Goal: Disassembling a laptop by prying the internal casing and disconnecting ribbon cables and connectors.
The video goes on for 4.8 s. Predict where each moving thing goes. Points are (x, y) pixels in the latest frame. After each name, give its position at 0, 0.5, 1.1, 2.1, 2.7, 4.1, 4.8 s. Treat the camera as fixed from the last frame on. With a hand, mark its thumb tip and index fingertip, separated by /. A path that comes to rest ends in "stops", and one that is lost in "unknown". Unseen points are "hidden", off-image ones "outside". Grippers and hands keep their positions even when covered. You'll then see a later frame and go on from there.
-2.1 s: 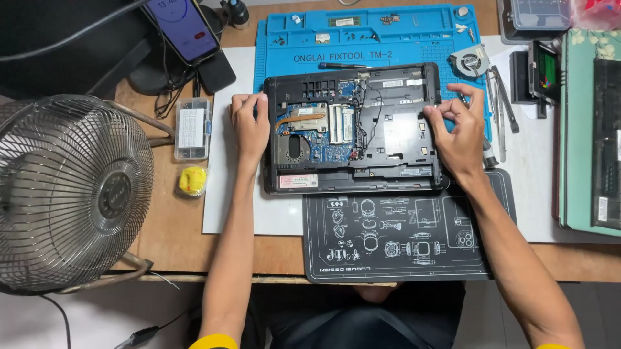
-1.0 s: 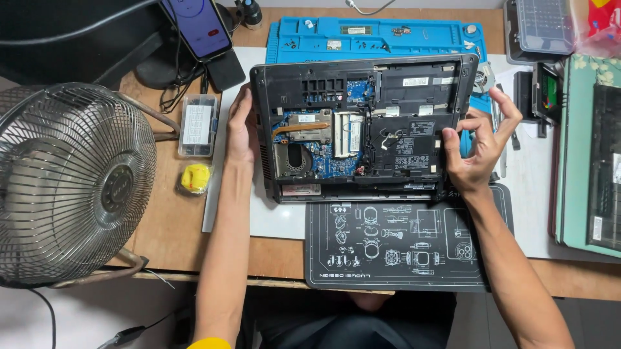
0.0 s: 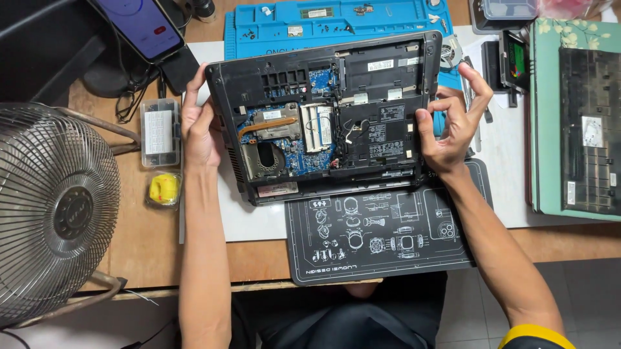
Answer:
silver HP laptop: (326, 118) (322, 118) (324, 117) (318, 118) (325, 116) (334, 126) (343, 94)
left hand: (216, 97)/(203, 67) (215, 100)/(200, 68) (213, 104)/(202, 75) (228, 99)/(197, 64) (225, 99)/(205, 65) (210, 107)/(194, 61) (209, 85)/(196, 73)
right hand: (425, 108)/(426, 113) (418, 105)/(420, 110) (415, 99)/(419, 109) (420, 100)/(421, 111) (412, 100)/(420, 109) (438, 108)/(482, 71) (449, 95)/(502, 80)

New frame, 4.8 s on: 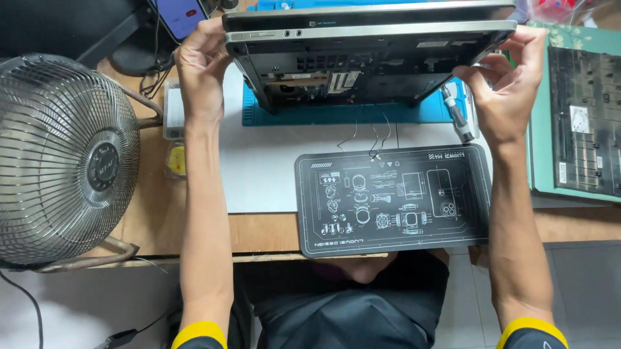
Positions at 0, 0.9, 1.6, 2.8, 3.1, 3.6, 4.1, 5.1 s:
silver HP laptop: (364, 56) (362, 56) (350, 110) (348, 110) (349, 110) (340, 111) (347, 104) (347, 104)
black plastic pry tool: (479, 82) (479, 82) (479, 82) (479, 82) (479, 82) (479, 82) (479, 82) (457, 77)
left hand: (245, 44)/(236, 27) (236, 3)/(221, 42) outside (251, 13)/(244, 47) (253, 12)/(246, 45) (252, 62)/(260, 77) (274, 72)/(257, 34) (315, 112)/(323, 101)
right hand: (455, 66)/(503, 46) (377, 68)/(396, 41) (380, 206)/(379, 203) (377, 222)/(370, 219) (374, 223)/(371, 218) (465, 121)/(460, 114) (488, 98)/(489, 84) (471, 86)/(464, 75)

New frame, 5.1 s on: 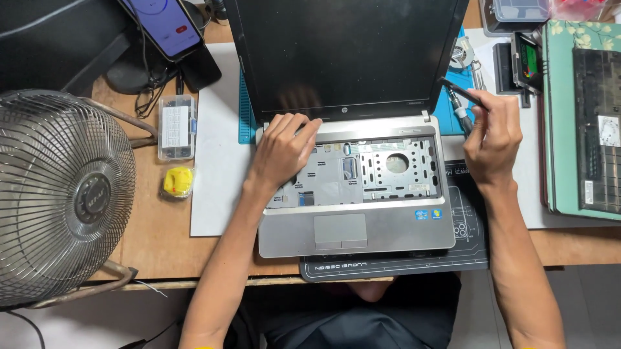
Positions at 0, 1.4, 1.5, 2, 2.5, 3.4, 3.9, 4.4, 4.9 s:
black plastic pry tool: (466, 95) (376, 145) (377, 145) (375, 147) (375, 149) (374, 155) (380, 159) (388, 161) (392, 158)
left hand: (312, 132)/(319, 121) (331, 155)/(341, 154) (331, 156)/(341, 153) (332, 154)/(341, 153) stops
right hand: (482, 106)/(474, 93) (415, 149)/(380, 141) (414, 148)/(379, 141) (406, 146)/(382, 144) (401, 147)/(382, 145) (383, 160)/(379, 150) (385, 165)/(383, 158) (389, 165)/(395, 163) (386, 162)/(391, 158)

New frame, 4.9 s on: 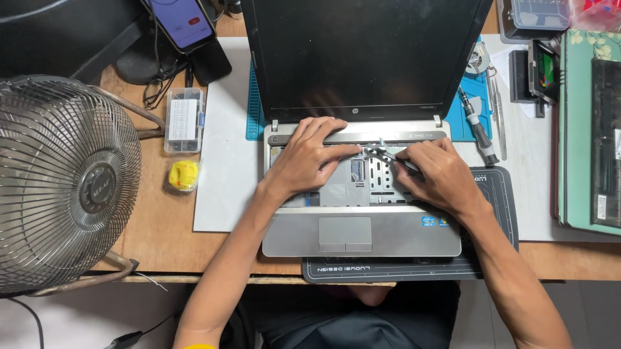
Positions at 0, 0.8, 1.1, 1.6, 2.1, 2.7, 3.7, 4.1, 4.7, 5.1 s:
black plastic pry tool: (403, 163) (409, 161) (410, 164) (420, 141) (508, 120) (530, 97) (525, 110) (516, 119) stops
left hand: (340, 157)/(355, 153) (341, 158)/(352, 155) (340, 158)/(352, 156) (262, 106)/(286, 110) (250, 106)/(273, 106) (251, 102)/(261, 92) (260, 95)/(263, 92) (260, 96)/(264, 92) (260, 95)/(263, 91) (261, 93)/(262, 82)
right hand: (396, 166)/(401, 162) (398, 165)/(402, 159) (398, 167)/(400, 163) (422, 141)/(422, 135) (487, 112)/(487, 110) (511, 124)/(505, 116) (517, 127)/(508, 114) (504, 114)/(497, 110) (484, 116)/(479, 112) (465, 125)/(460, 117)

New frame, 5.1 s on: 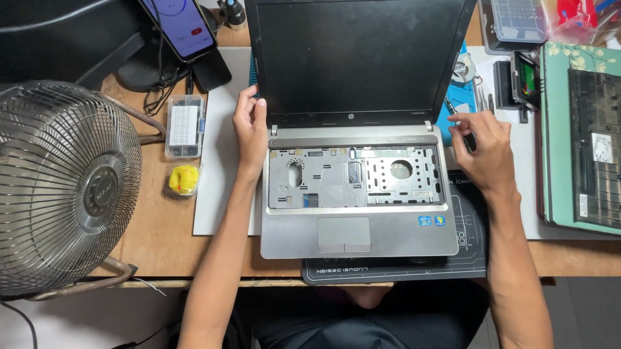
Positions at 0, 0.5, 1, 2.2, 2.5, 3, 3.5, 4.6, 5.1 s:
silver HP laptop: (352, 128) (352, 129) (350, 127) (353, 155) (354, 170) (357, 180) (360, 178) (378, 134) (370, 115)
left hand: (260, 100)/(261, 90) (261, 99)/(258, 85) (258, 100)/(257, 85) (259, 95)/(248, 119) (262, 99)/(248, 122) (275, 105)/(256, 128) (272, 116)/(248, 131) (277, 181)/(271, 165) (276, 157)/(267, 134)
right hand: (454, 130)/(449, 122) (441, 165)/(437, 131) (444, 199)/(439, 173) (463, 218)/(457, 208) (460, 254)/(465, 227) (476, 255)/(467, 228) (502, 232)/(469, 214) (478, 160)/(472, 159) (456, 130)/(474, 119)

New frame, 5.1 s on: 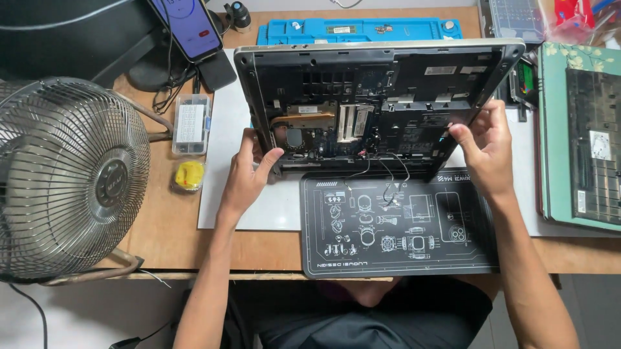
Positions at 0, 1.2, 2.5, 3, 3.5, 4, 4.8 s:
silver HP laptop: (369, 109) (365, 87) (355, 80) stops
thin metal pry tool: (485, 112) (485, 112) (485, 112) (485, 112) (485, 112) (492, 107) (525, 93)
left hand: (278, 150)/(270, 128) (273, 117)/(265, 114) (272, 122)/(239, 97) (375, 58)/(384, 38) (430, 35)/(433, 16) (424, 44)/(430, 14) (425, 48)/(433, 14)
right hand: (453, 123)/(470, 113) (441, 117)/(455, 102) (544, 103)/(532, 121) (539, 97)/(530, 99) (482, 119)/(485, 112) (490, 123)/(488, 126) (567, 102)/(555, 104)

